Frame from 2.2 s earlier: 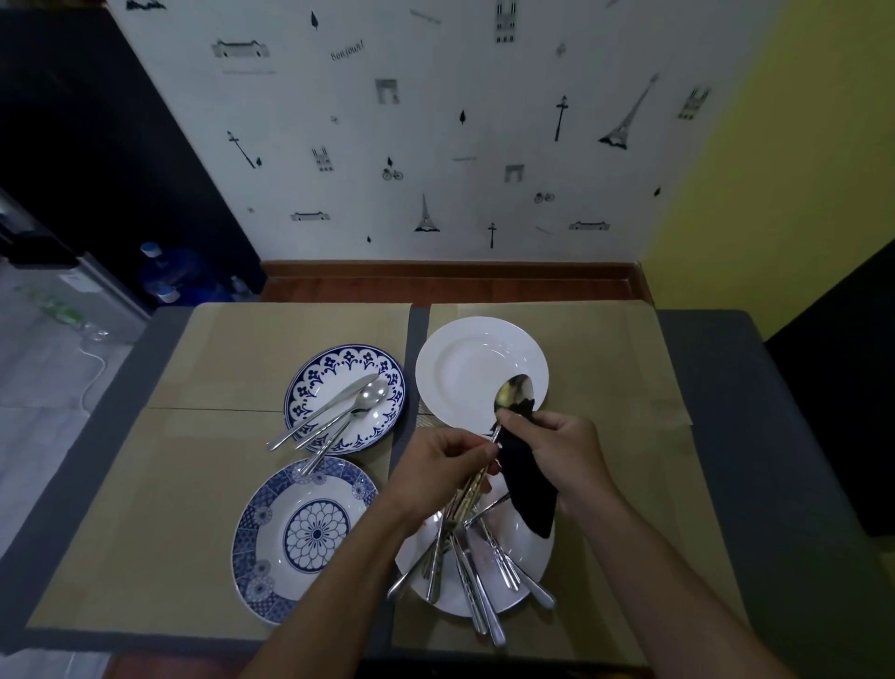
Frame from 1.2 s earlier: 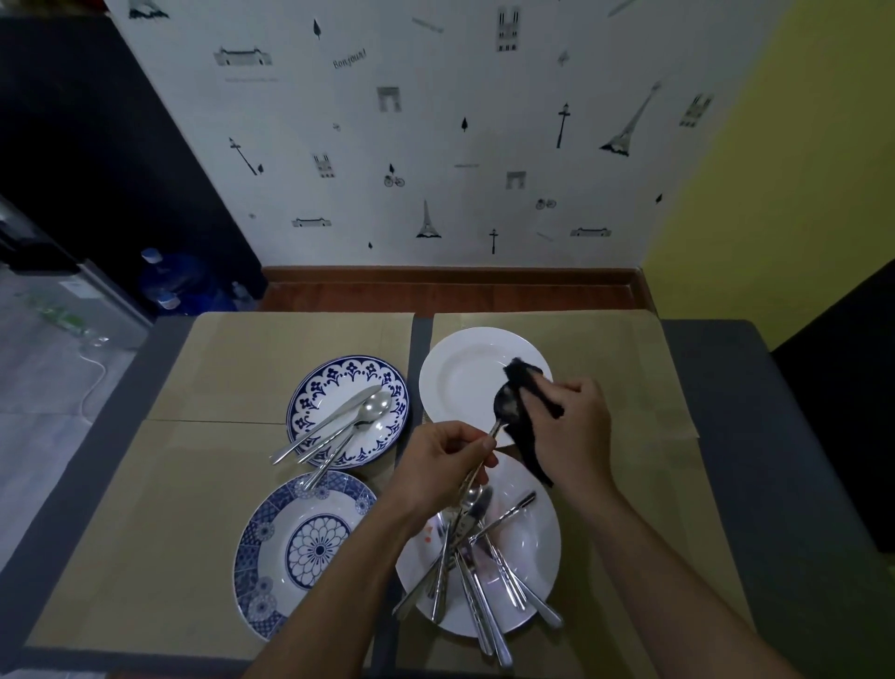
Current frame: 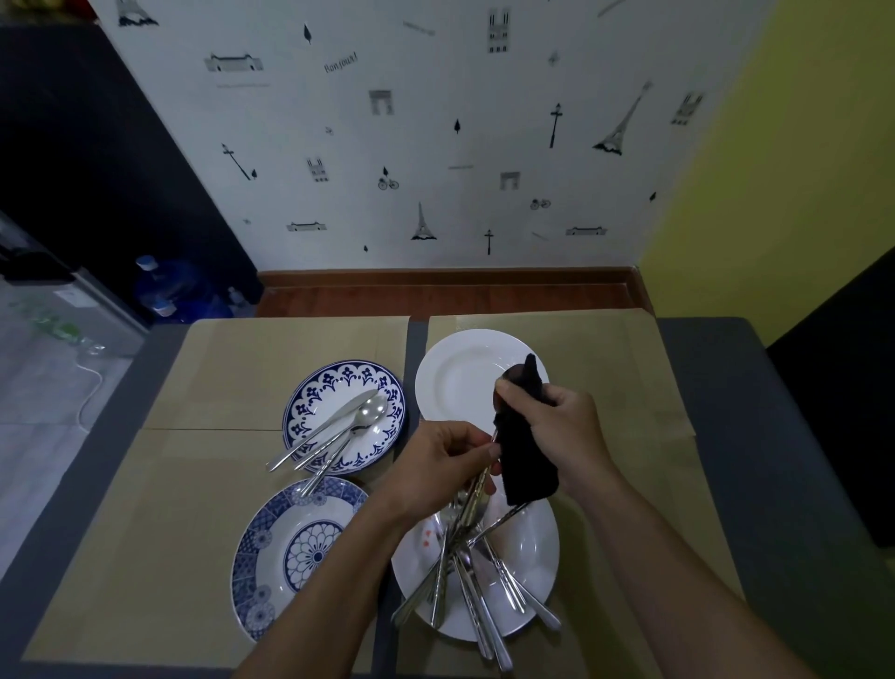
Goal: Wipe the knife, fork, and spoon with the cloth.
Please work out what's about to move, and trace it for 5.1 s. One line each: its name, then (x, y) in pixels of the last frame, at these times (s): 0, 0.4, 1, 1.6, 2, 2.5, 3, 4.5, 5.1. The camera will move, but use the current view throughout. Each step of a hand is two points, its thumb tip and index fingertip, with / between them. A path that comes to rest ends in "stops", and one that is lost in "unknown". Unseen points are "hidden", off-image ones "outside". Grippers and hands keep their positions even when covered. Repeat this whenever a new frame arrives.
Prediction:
black cloth: (524, 441) (518, 441) (506, 426) (506, 438) (498, 454) (524, 478) (515, 411) (489, 440) (530, 418)
metal spoon: (492, 445) (480, 445) (484, 454) (482, 450) (488, 469) (454, 410) (511, 364) (499, 369) (518, 390)
left hand: (495, 446)/(496, 461) (487, 451)/(484, 462) (492, 453)/(487, 466) (484, 452)/(481, 464) (465, 397)/(474, 400) (394, 358)/(404, 357) (462, 408)/(466, 413) (457, 406)/(473, 427) (477, 438)/(479, 465)
right hand: (494, 386)/(501, 409) (498, 409)/(498, 402) (490, 389)/(489, 390) (486, 399)/(479, 406) (468, 429)/(467, 428) (487, 459)/(485, 455) (496, 375)/(496, 374) (484, 396)/(470, 414) (514, 376)/(518, 375)

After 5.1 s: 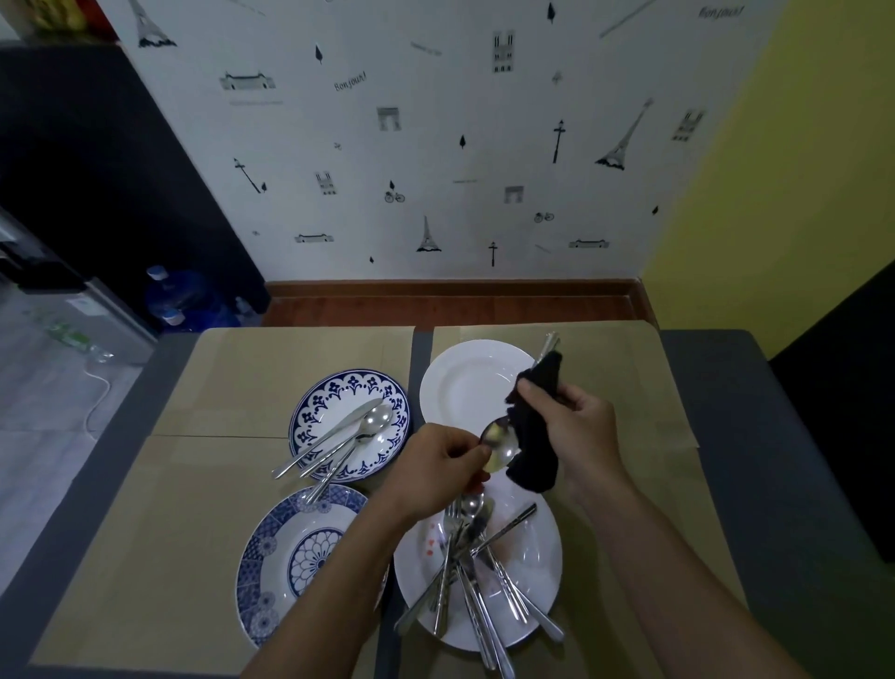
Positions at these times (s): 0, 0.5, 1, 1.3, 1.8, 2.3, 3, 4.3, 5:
black cloth: (533, 427) (519, 464) (513, 485) (530, 464) (487, 442) (461, 457) (463, 445) (533, 498) (521, 474)
metal spoon: (522, 399) (512, 391) (467, 419) (449, 405) (435, 436) (329, 433) (326, 427) (345, 453) (345, 453)
metal fork: (446, 567) (446, 567) (446, 567) (446, 567) (446, 567) (446, 567) (446, 567) (452, 554) (487, 499)
left hand: (481, 446)/(483, 473) (478, 430)/(490, 451) (472, 377)/(478, 384) (442, 390)/(444, 388) (450, 449)/(455, 446) (351, 450)/(353, 448) (335, 453)/(340, 460) (445, 535)/(431, 558) (493, 483)/(493, 495)
right hand: (518, 385)/(521, 385) (490, 426)/(486, 418) (473, 463)/(473, 451) (502, 427)/(504, 431) (456, 411)/(461, 408) (435, 427)/(437, 422) (440, 416)/(441, 413) (513, 452)/(506, 477) (488, 434)/(502, 440)

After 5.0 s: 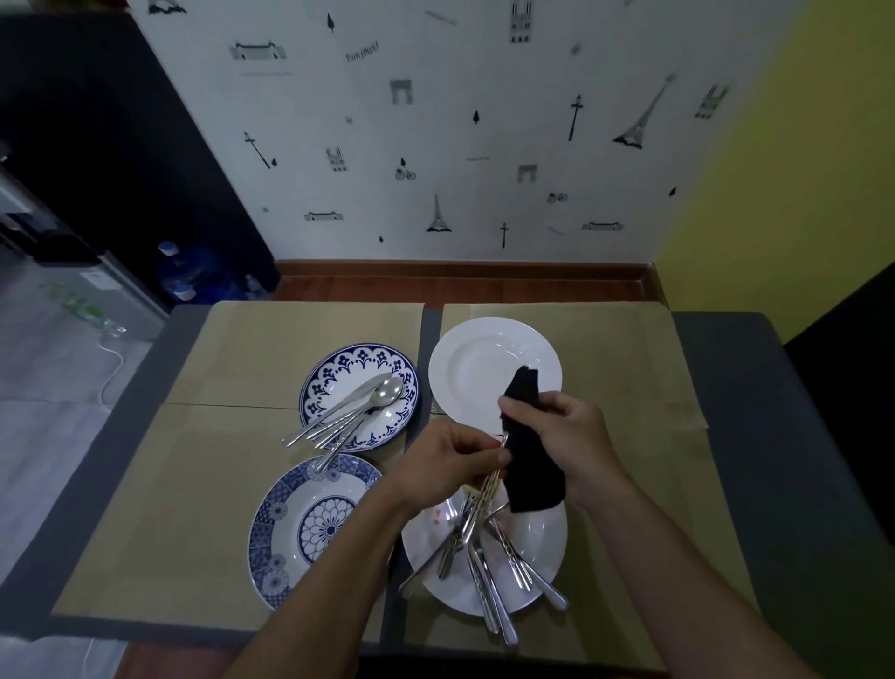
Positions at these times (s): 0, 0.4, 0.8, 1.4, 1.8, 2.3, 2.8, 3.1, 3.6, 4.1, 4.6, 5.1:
black cloth: (530, 445) (529, 425) (526, 434) (523, 439) (529, 447) (521, 448) (545, 451) (568, 388) (553, 372) (534, 371) (521, 384) (528, 397)
metal fork: (495, 469) (500, 442) (495, 439) (496, 441) (514, 447) (498, 441) (478, 389) (511, 371) (503, 359) (520, 334) (525, 342) (520, 361)
left hand: (502, 454)/(501, 466) (507, 431)/(508, 444) (501, 431)/(503, 442) (500, 428)/(494, 450) (469, 364)/(475, 379) (456, 361)/(463, 368) (405, 342)/(415, 341) (438, 375)/(448, 372) (440, 371)/(447, 373) (463, 364)/(467, 369) (493, 384)/(492, 389) (494, 410)/(494, 414)
right hand: (497, 406)/(511, 412) (514, 375)/(513, 391) (493, 401)/(491, 403) (491, 403)/(488, 404) (492, 410)/(487, 405) (480, 419)/(475, 424) (514, 414)/(510, 419) (572, 344)/(571, 347) (582, 327)/(567, 333) (547, 326)/(532, 331) (519, 342)/(510, 342) (515, 351)/(505, 362)

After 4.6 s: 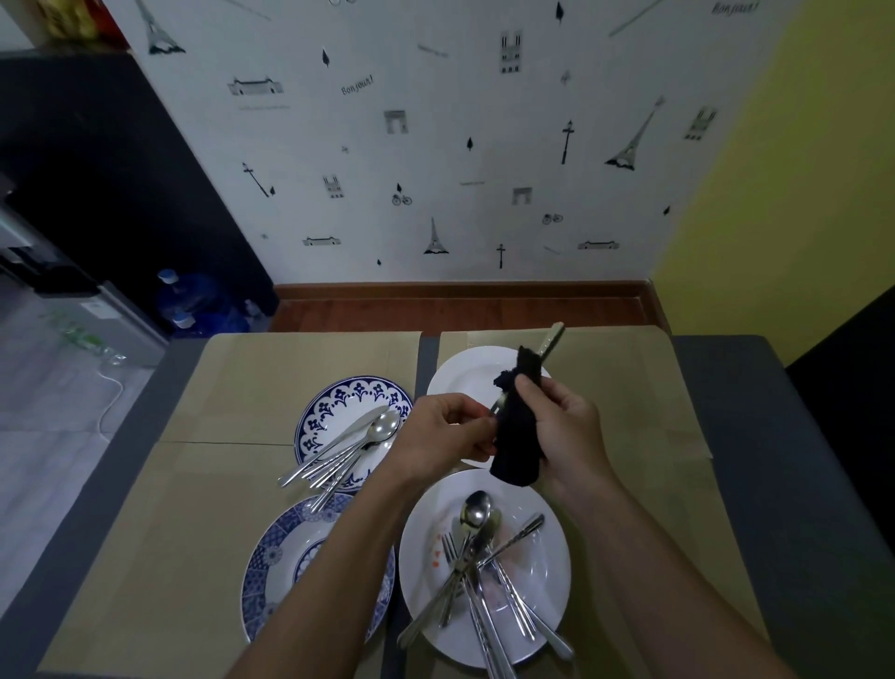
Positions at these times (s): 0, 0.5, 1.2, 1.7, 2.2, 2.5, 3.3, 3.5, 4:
black cloth: (517, 424) (525, 439) (537, 442) (521, 486) (481, 489) (476, 481) (459, 457) (460, 457) (474, 471)
metal fork: (520, 381) (516, 401) (475, 396) (462, 430) (458, 441) (389, 461) (357, 466) stops
metal table knife: (334, 444) (334, 444) (334, 444) (334, 444) (334, 444) (334, 444) (334, 444) (324, 434) (318, 429)
left hand: (489, 425)/(488, 429) (491, 452)/(491, 455) (413, 406)/(419, 401) (410, 385)/(408, 367) (440, 415)/(450, 420) (383, 415)/(395, 412) (371, 434)/(374, 433) (341, 435)/(340, 442) (323, 441)/(320, 454)
right hand: (514, 381)/(505, 381) (510, 392)/(501, 403) (515, 402)/(519, 403) (479, 459)/(472, 446) (453, 453)/(448, 445) (454, 443)/(465, 437) (452, 410)/(446, 416) (454, 413)/(452, 420) (470, 447)/(474, 438)

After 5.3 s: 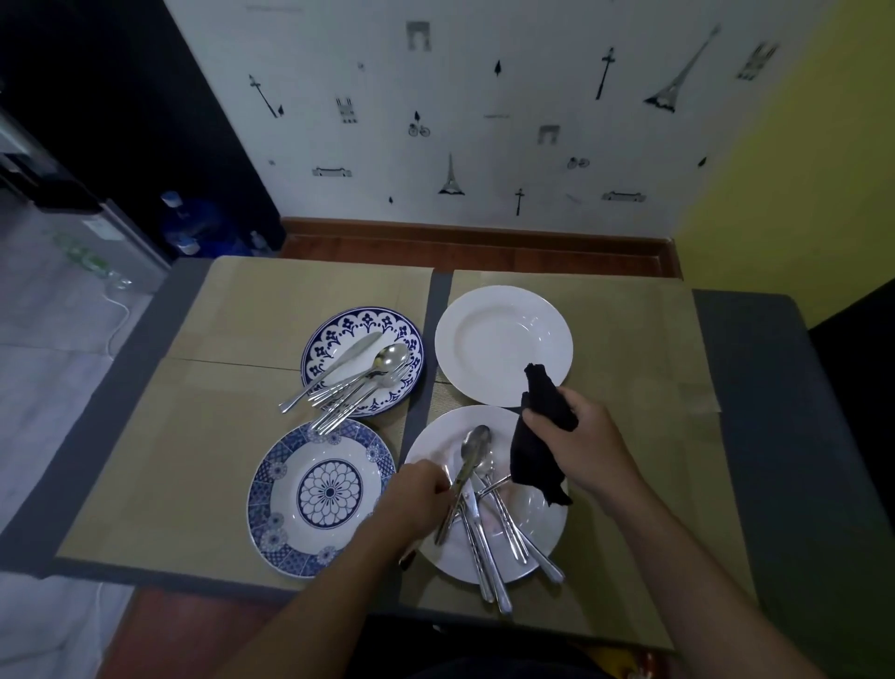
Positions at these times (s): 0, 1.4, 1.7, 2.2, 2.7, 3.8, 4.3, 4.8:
black cloth: (540, 437) (519, 375) (510, 386) (531, 368) (519, 376) (487, 421) (481, 422) (466, 416)
metal table knife: (450, 497) (496, 402) (493, 399) (499, 395) (507, 379) (432, 352) (458, 359) (456, 366)
left hand: (452, 488)/(444, 508) (498, 407)/(505, 410) (492, 397)/(501, 402) (501, 411)/(496, 396) (495, 403)/(498, 396) (405, 302)/(418, 319) (461, 321)/(464, 343) (453, 335)/(468, 335)
right hand: (527, 410)/(528, 403) (514, 350)/(515, 351) (498, 363)/(504, 360) (535, 336)/(536, 339) (524, 347)/(517, 346) (466, 420)/(468, 423) (466, 390)/(464, 394) (455, 372)/(445, 365)

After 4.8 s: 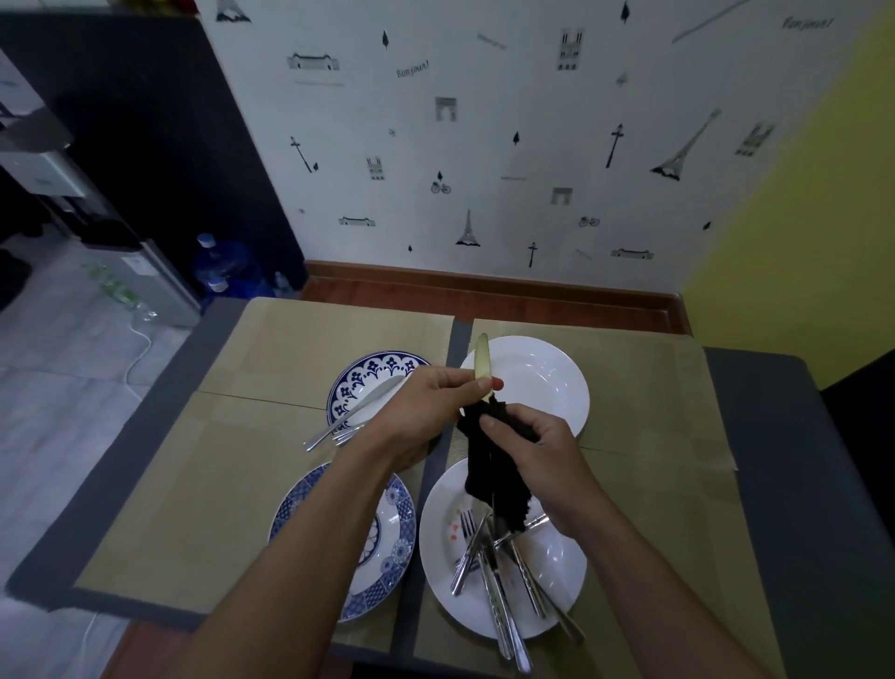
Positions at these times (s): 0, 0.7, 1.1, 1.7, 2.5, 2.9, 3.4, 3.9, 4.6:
black cloth: (494, 462) (442, 459) (454, 439) (467, 423) (497, 436) (500, 436) (520, 440) (558, 471) (548, 493)
metal table knife: (487, 413) (420, 389) (363, 387) (360, 404) stops
metal spoon: (474, 539) (474, 539) (474, 539) (474, 539) (474, 539) (474, 539) (474, 539) (474, 539) (483, 498)
left hand: (483, 384)/(496, 384) (424, 386)/(428, 389) (366, 386)/(372, 394) (359, 403)/(370, 406) (369, 416)/(368, 425) (370, 414)/(368, 410) (398, 422)/(398, 416) (476, 522)/(456, 533) (474, 513)/(475, 522)
right hand: (484, 419)/(475, 412) (430, 426)/(421, 430) (446, 409)/(436, 412) (463, 394)/(454, 393) (491, 408)/(482, 410) (495, 407)/(486, 411) (520, 408)/(508, 411) (553, 436)/(541, 437) (544, 450)/(530, 461)

